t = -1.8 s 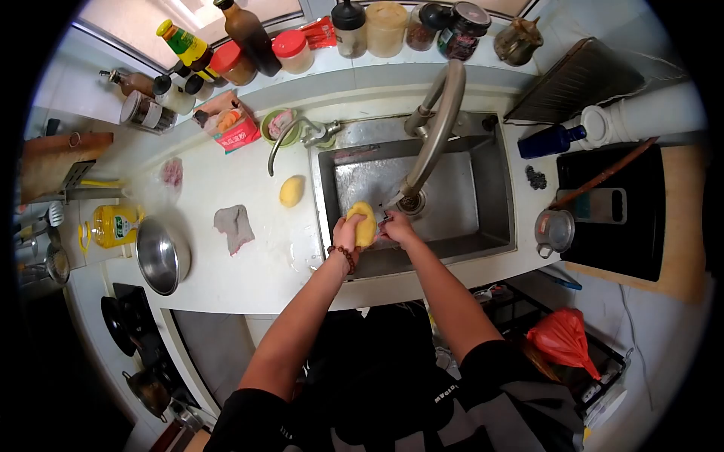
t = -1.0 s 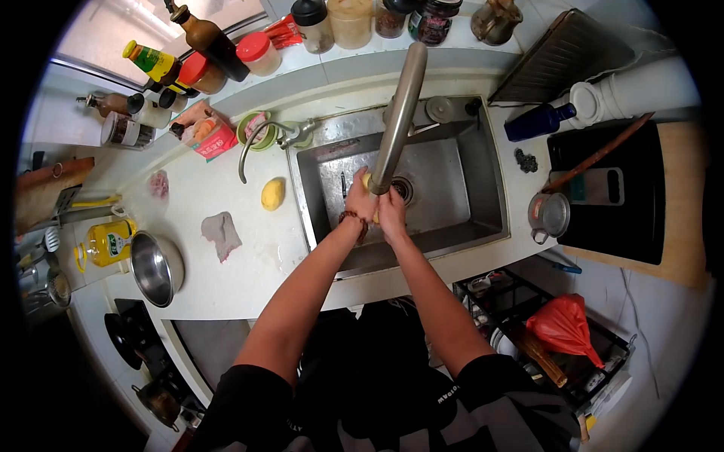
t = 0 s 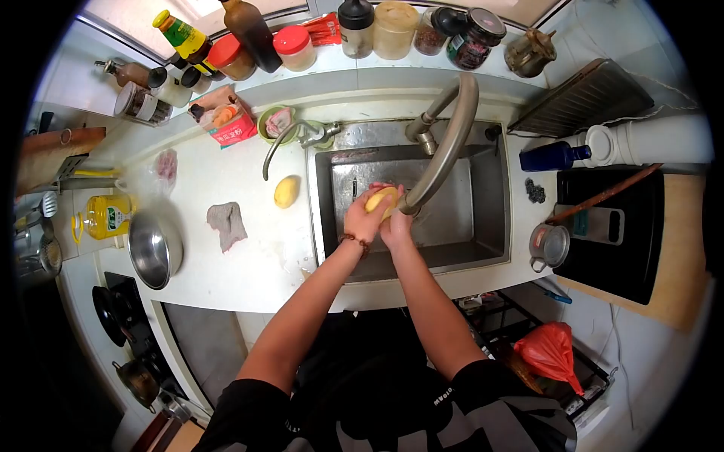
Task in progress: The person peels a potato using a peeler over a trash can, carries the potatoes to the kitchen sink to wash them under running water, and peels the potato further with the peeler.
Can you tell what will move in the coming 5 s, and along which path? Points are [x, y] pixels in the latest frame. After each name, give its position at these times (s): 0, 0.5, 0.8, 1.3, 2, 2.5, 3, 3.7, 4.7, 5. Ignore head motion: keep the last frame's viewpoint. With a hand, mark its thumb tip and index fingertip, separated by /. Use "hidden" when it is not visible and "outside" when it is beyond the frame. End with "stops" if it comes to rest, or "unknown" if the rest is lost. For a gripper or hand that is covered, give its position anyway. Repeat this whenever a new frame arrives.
large peeled potato: [381, 201] [387, 206] [376, 209] [383, 209] [395, 212] [383, 212] [359, 213] [339, 242] [352, 255] [350, 256]
metal vegetable peeler: [354, 188] [354, 188] [354, 188] [354, 188] [354, 188] [354, 188] [354, 188] [350, 192] [413, 208] [420, 224]
left hand: [388, 199]/[380, 190] [376, 195]/[382, 187] [357, 197]/[371, 189] [390, 218]/[382, 191] [384, 188]/[404, 195] [366, 189]/[381, 195] [371, 210]/[358, 195] [340, 236]/[335, 229] [361, 259]/[348, 226] [350, 245]/[349, 224]
right hand: [396, 187]/[386, 186] [395, 183]/[392, 176] [374, 208]/[383, 179] [400, 197]/[392, 189] [395, 222]/[403, 191] [407, 189]/[407, 175] [433, 168]/[439, 162] [346, 201]/[358, 193] [413, 210]/[408, 213] [419, 225]/[413, 230]

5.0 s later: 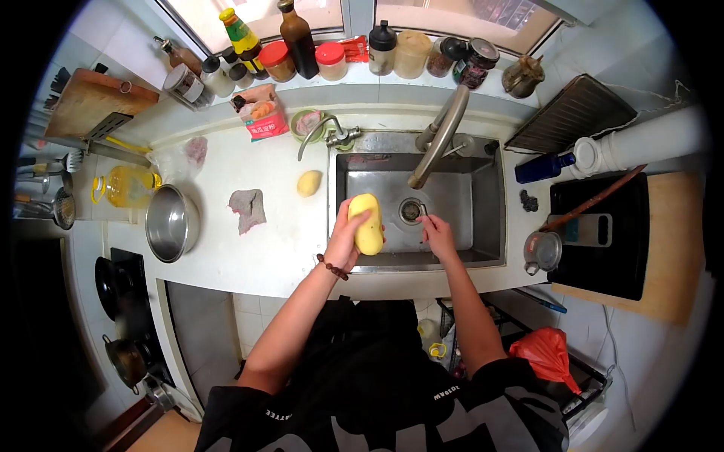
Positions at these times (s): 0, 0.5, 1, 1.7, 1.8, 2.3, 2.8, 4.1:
large peeled potato: [365, 224] [375, 231] [392, 230] [409, 241] [408, 243] [402, 238] [391, 238] [397, 306]
metal vegetable peeler: [424, 215] [434, 221] [430, 235] [438, 265] [440, 269] [443, 264] [436, 256] [465, 368]
left hand: [367, 212]/[366, 199] [385, 222]/[381, 206] [408, 245]/[398, 206] [420, 261]/[414, 205] [420, 253]/[413, 204] [408, 234]/[408, 200] [396, 227]/[395, 203] [405, 296]/[413, 274]
right hand: [423, 217]/[418, 223] [434, 223]/[426, 220] [433, 237]/[427, 213] [434, 258]/[432, 211] [435, 262]/[433, 211] [434, 257]/[431, 208] [427, 250]/[419, 211] [428, 322]/[434, 320]

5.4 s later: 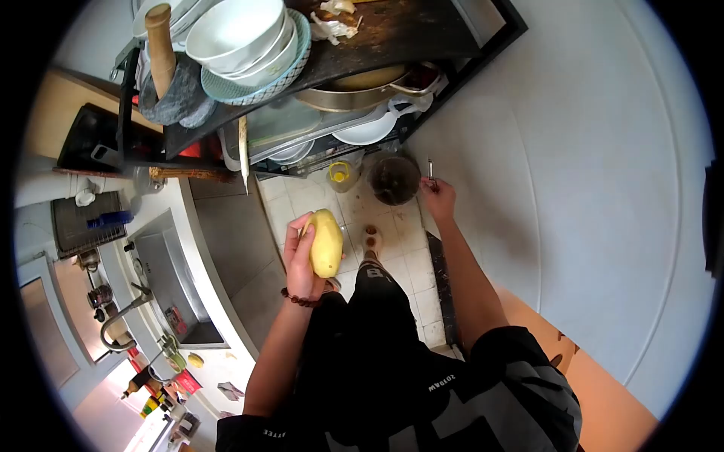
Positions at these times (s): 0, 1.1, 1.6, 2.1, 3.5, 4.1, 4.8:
large peeled potato: [325, 243] [552, 410] [604, 392] [607, 412] outside outside outside
metal vegetable peeler: [431, 175] [547, 419] [594, 405] [598, 419] outside outside outside
left hand: [308, 227]/[312, 215] [553, 416]/[567, 405] [606, 395]/[612, 387] [610, 413]/[612, 415] outside outside outside
right hand: [424, 182]/[425, 180] [543, 415]/[551, 409] [596, 398]/[598, 395] [602, 414]/[598, 415] outside outside outside

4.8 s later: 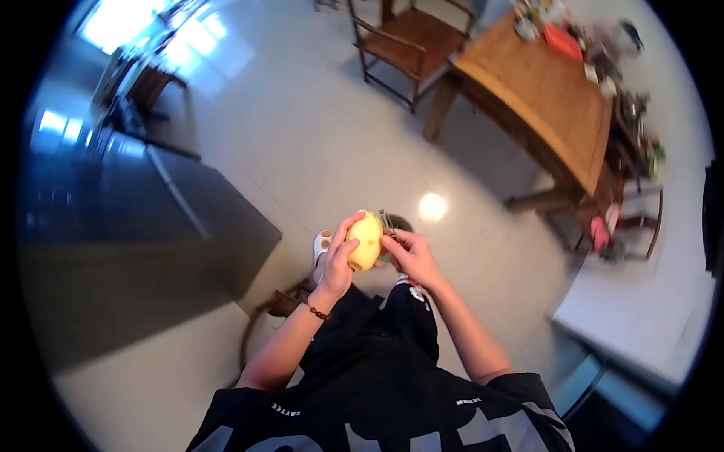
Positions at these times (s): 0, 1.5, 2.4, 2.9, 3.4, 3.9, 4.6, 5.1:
large peeled potato: [363, 241] [366, 261] [392, 226] stops
metal vegetable peeler: [388, 228] [395, 248] [399, 229] [398, 230] [399, 229] [399, 228] [407, 225] [410, 226]
left hand: [355, 240]/[363, 215] [364, 263]/[376, 248] [391, 226]/[399, 217] [391, 219]/[402, 217] [392, 219]/[401, 218] [391, 217]/[401, 220] [391, 226]/[400, 221] [389, 231]/[401, 222]
right hand: [383, 238]/[378, 240] [394, 253]/[394, 252] [401, 232]/[405, 221] [399, 232]/[405, 221] [400, 231]/[404, 222] stops

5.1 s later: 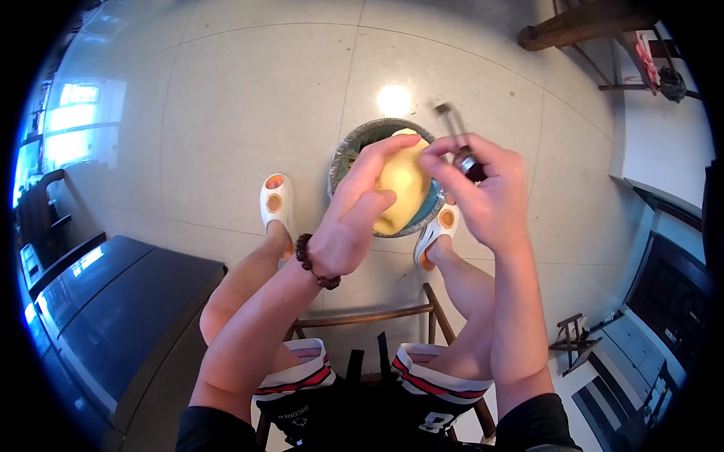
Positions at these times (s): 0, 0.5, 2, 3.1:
large peeled potato: [402, 182] [393, 166] stops
metal vegetable peeler: [459, 141] [458, 132] [419, 169] [413, 162]
left hand: [388, 199]/[408, 140] [397, 199]/[388, 118] [379, 161]/[380, 117] [357, 137]/[378, 115]
right hand: [429, 163]/[433, 155] [436, 159]/[436, 139] [435, 167]/[427, 116] [421, 162]/[426, 112]

